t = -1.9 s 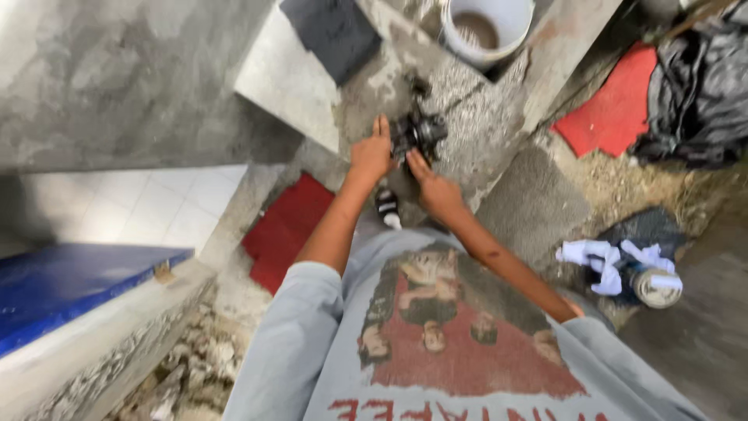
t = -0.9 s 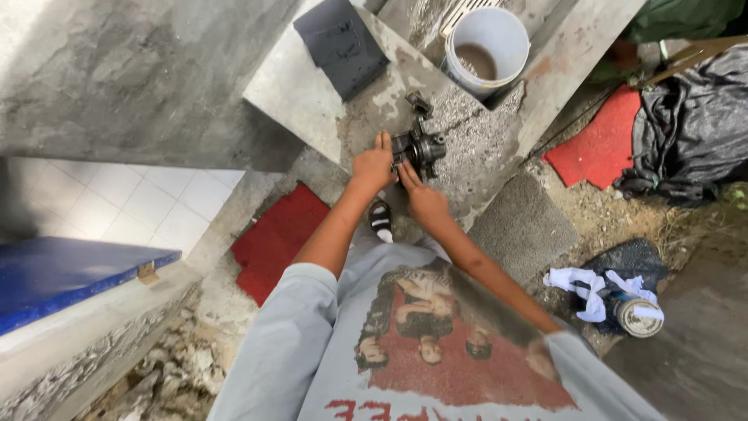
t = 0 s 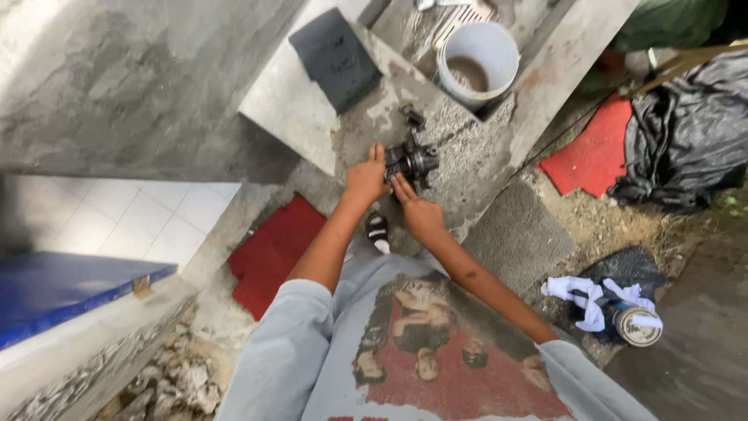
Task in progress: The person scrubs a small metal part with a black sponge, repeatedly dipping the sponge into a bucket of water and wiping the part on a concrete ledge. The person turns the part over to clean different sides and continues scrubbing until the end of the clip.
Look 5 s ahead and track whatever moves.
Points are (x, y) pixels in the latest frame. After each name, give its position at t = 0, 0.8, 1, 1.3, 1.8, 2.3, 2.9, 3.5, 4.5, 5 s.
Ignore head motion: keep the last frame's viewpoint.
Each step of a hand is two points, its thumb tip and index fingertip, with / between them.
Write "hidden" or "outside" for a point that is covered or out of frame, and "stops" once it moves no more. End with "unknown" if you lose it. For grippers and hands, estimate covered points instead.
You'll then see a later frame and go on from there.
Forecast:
dark metal engine part: (410, 161) (401, 163) (399, 165) (398, 166) (395, 170) (397, 160) (399, 149) (398, 150) (393, 151) (398, 146)
small black sponge: hidden (550, 275) (554, 259) (535, 137) (499, 100) (464, 63) (423, 122) (467, 55) (460, 64) (431, 119)
left hand: (392, 191)/(378, 136) (409, 210)/(396, 177) (408, 218)/(395, 187) (414, 209)/(393, 180) (414, 211)/(391, 185) (417, 197)/(393, 172) (415, 193)/(399, 156) (410, 191)/(392, 155) (410, 173)/(386, 143) (414, 190)/(399, 156)
right hand: (406, 199)/(387, 169) (547, 280)/(544, 262) (556, 264)/(549, 257) (542, 135)/(534, 131) (458, 69)/(452, 66) (456, 59)/(446, 56) (424, 122)/(414, 122) (461, 52)/(449, 47) (449, 51)/(440, 64) (430, 116)/(417, 115)

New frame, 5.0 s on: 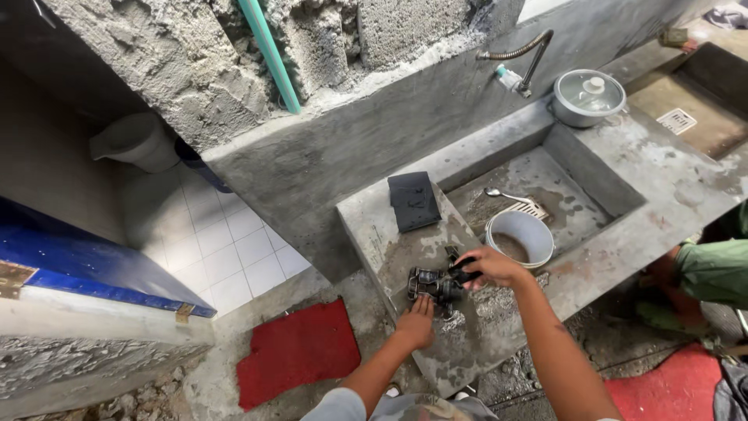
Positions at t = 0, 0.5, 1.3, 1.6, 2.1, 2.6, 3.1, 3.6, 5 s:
small black sponge: (463, 271) (455, 283) (490, 257) (501, 248) (462, 267) (442, 273) (490, 271) (458, 263) (473, 278)
left hand: (433, 327)/(431, 294) (442, 323)/(433, 288) (446, 320)/(423, 289) (440, 330)/(420, 296) (436, 343)/(425, 303) (434, 330)/(428, 297) (302, 312)/(262, 278) (106, 322)/(66, 300) (259, 352)/(188, 358)
right hand: (462, 268)/(453, 265) (453, 282)/(443, 277) (494, 241)/(492, 241) (490, 244)/(480, 244) (465, 267)/(455, 266) (439, 272)/(430, 264) (490, 266)/(482, 255) (467, 273)/(458, 260) (471, 276)/(466, 262)

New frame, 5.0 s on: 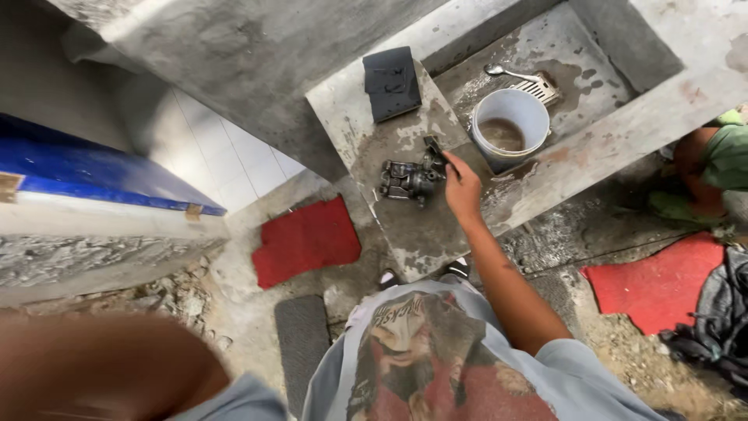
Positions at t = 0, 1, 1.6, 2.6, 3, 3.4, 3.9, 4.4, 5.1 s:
dark metal engine part: (409, 181) (409, 192) (431, 194) (429, 188) (433, 185) (435, 185) (436, 186) (432, 179) (431, 185)
small black sponge: (449, 167) (572, 238) (526, 234) hidden hidden hidden hidden hidden hidden
left hand: (94, 245)/outside (414, 219)/(383, 193) (455, 226)/(453, 208) (324, 272)/(317, 264) (337, 260)/(327, 243) (384, 222)/(374, 186) (421, 202)/(420, 161) (415, 179)/(417, 171) (413, 187)/(414, 179)
right hand: (446, 164)/(442, 149) (576, 231)/(572, 219) (526, 230)/(525, 216) (415, 183)/(415, 162) (417, 182)/(417, 163) (418, 190)/(425, 166) (417, 189)/(424, 158) (421, 190)/(414, 160) (424, 198)/(419, 166)

